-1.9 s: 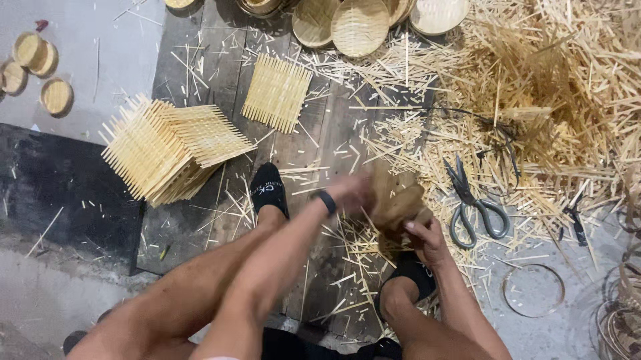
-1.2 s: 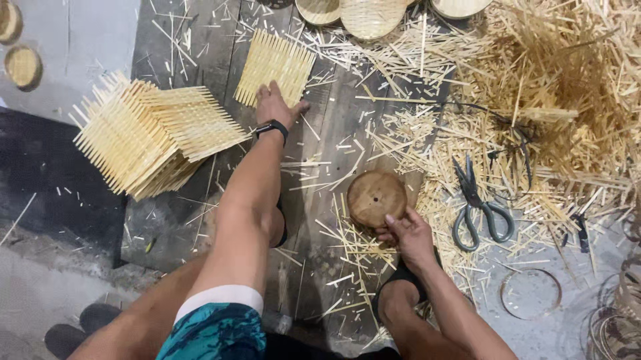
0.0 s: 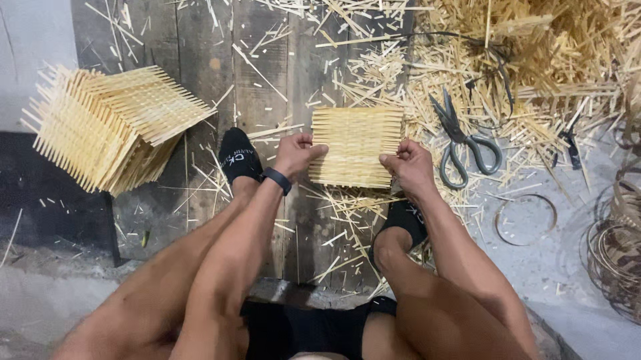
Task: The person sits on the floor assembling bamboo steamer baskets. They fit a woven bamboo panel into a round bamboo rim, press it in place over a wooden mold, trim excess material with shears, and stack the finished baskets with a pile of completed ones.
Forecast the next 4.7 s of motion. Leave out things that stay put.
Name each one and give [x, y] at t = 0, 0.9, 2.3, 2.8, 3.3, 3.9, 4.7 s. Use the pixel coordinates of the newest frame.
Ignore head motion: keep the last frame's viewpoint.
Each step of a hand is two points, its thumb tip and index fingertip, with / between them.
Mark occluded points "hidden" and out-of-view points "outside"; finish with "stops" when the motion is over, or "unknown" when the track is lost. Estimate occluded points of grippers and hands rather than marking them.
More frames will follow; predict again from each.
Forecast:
round bamboo rim: hidden hidden [371, 127] [372, 167] [360, 142] [356, 146] [356, 147]
left hand: [330, 144]/[324, 138] [323, 122]/[318, 108] [302, 75]/[338, 92] [351, 101]/[329, 120] [331, 114]/[329, 115] [328, 137]/[323, 131] [328, 134]/[325, 130]
right hand: [381, 157]/[389, 152] [505, 193]/[510, 191] [429, 101]/[425, 95] [415, 117]/[416, 152] [401, 135]/[405, 129] [387, 139]/[392, 132] [384, 138]/[389, 130]

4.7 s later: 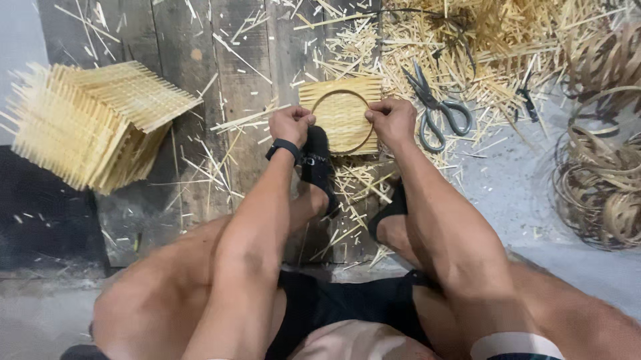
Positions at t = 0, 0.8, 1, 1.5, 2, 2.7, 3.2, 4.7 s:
round wooden mold: hidden hidden hidden hidden [351, 97] [354, 112] stops
woven bamboo panel: [340, 116] [350, 112] [350, 98] [346, 98] [354, 76] [355, 90] [360, 104] [359, 106]
round bamboo rim: [342, 122] [347, 123] [346, 106] [345, 107] [349, 90] [351, 106] [354, 116] [355, 117]
metal shears: [436, 107] [436, 107] [436, 107] [436, 107] [436, 107] [430, 124] [402, 125] [416, 117]
left hand: [314, 113]/[310, 110] [352, 89]/[351, 82] [345, 67]/[346, 67] [348, 65]/[342, 77] [344, 86]/[343, 67] [365, 125]/[354, 99] [369, 134]/[353, 98] [357, 132]/[355, 96]
right hand: [367, 110]/[371, 103] [337, 144]/[334, 160] [338, 128]/[336, 144] [358, 80]/[364, 90] [484, 82]/[504, 67] [427, 148]/[432, 133] [404, 141]/[427, 128] [417, 134]/[439, 121]

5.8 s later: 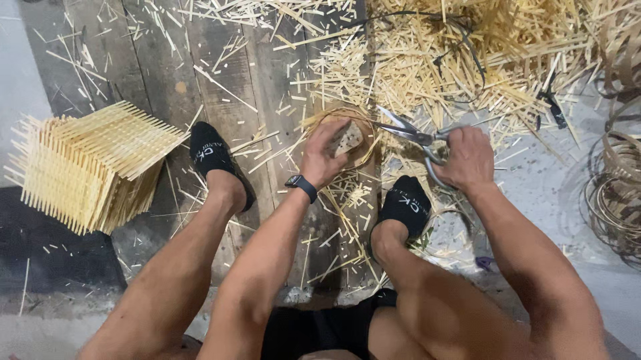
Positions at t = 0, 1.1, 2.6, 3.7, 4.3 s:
round wooden mold: [348, 138] [347, 142] [350, 148] [354, 162] [352, 158]
woven bamboo panel: [344, 135] [345, 135] [345, 143] [353, 158] [351, 157]
round bamboo rim: [345, 141] [345, 141] [345, 144] [353, 158] [351, 157]
metal shears: [421, 139] [405, 133] [404, 133] [446, 114] [446, 114]
left hand: [345, 154]/[346, 119] [366, 162]/[349, 124] [348, 171]/[363, 135] [347, 139]/[344, 131] [333, 165]/[337, 162]
right hand: [426, 158]/[452, 142] [417, 142]/[432, 131] [416, 147]/[432, 139] [370, 146]/[374, 142] [371, 168]/[375, 171]

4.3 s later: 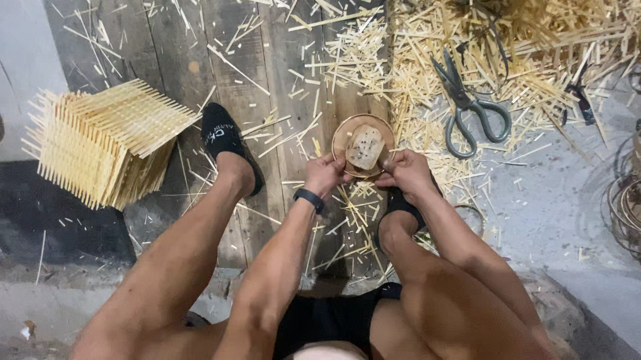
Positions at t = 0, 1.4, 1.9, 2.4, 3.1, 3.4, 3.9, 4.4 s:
round wooden mold: [364, 147] [366, 143] [393, 144] [371, 140] [350, 135] [347, 136] hidden hidden
woven bamboo panel: [363, 146] [355, 123] [314, 111] hidden hidden hidden hidden hidden
woven bamboo panel: [143, 117] [143, 117] [143, 117] [143, 117] [131, 113] [266, 87] [345, 135] [347, 144]
round bamboo rim: [363, 146] [355, 123] [314, 111] hidden hidden hidden hidden hidden
left hand: [344, 154]/[348, 151] [354, 119]/[357, 105] [295, 64]/[300, 75] [338, 110]/[344, 118] [180, 112]/[178, 108] [278, 126]/[283, 110] [330, 143]/[312, 130] [306, 141]/[296, 134]
right hand: [383, 159]/[387, 161] [363, 137]/[363, 141] [418, 142]/[394, 142] [400, 137]/[377, 134] [375, 141]/[371, 144] [406, 119]/[390, 125] [373, 143]/[379, 135] [469, 176]/[482, 168]

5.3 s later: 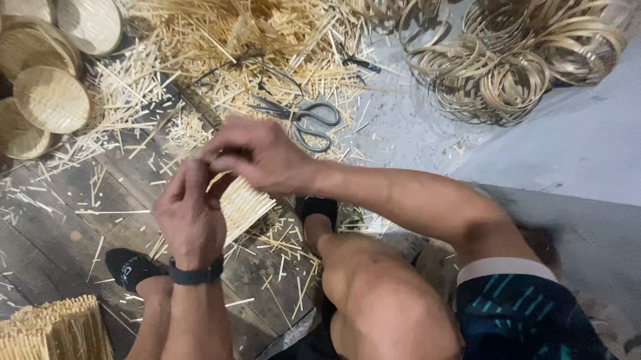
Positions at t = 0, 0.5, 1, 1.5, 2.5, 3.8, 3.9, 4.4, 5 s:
woven bamboo panel: [240, 203] [240, 203] [240, 203] [240, 203] [240, 203] [240, 203] [240, 203] [234, 188] [235, 195]
round bamboo rim: [205, 170] [176, 220] [134, 225] [202, 205] [234, 195] [238, 195] stops
left hand: [187, 164]/[196, 151] [135, 201]/[174, 210] [83, 210]/[134, 212] [147, 191]/[150, 214] [210, 209]/[204, 206] [215, 205]/[207, 207] [211, 201]/[204, 202] [217, 168]/[221, 170] [217, 164]/[219, 172]
right hand: [219, 160]/[209, 152] [164, 211]/[169, 207] [136, 223]/[115, 195] [188, 155]/[209, 170] [249, 175]/[250, 168] [244, 176]/[245, 169] [241, 171]/[244, 166] [245, 214]/[256, 227] [233, 169]/[248, 171]

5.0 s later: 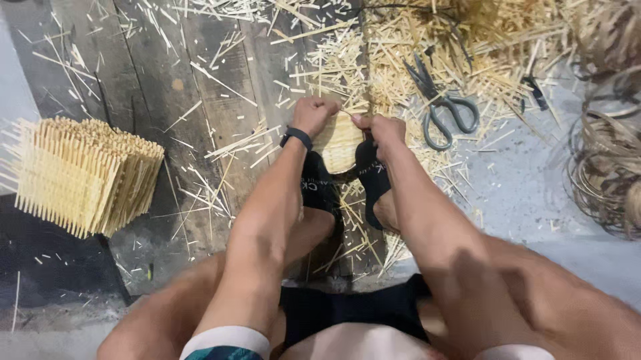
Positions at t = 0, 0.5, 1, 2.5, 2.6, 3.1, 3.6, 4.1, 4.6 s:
round wooden mold: hidden [331, 124] [344, 140] [346, 126] [350, 127] [351, 131] [343, 127] stops
woven bamboo panel: [342, 140] [340, 134] [343, 140] [349, 119] [351, 121] [349, 127] [345, 122] [347, 121] [344, 126]
round bamboo rim: [342, 142] [338, 133] [341, 143] [349, 125] [350, 126] [348, 132] [343, 128] stops
metal shears: [439, 102] [439, 102] [436, 116] [402, 118] [396, 117] [399, 119] [400, 119] [393, 117] [387, 118]
left hand: [342, 100]/[334, 108] [336, 155]/[344, 149] [353, 154]/[355, 117] [365, 138]/[329, 111] [360, 138]/[333, 109] [347, 147]/[342, 117] [358, 148]/[355, 117] [356, 148]/[362, 129] [349, 148]/[336, 113]
right hand: [352, 114]/[362, 125] [496, 112]/[516, 97] [433, 142]/[443, 124] [412, 137]/[433, 121] [414, 132]/[430, 120] [413, 133]/[429, 122] [410, 132]/[430, 117] [399, 133]/[421, 118] [402, 136]/[417, 117]

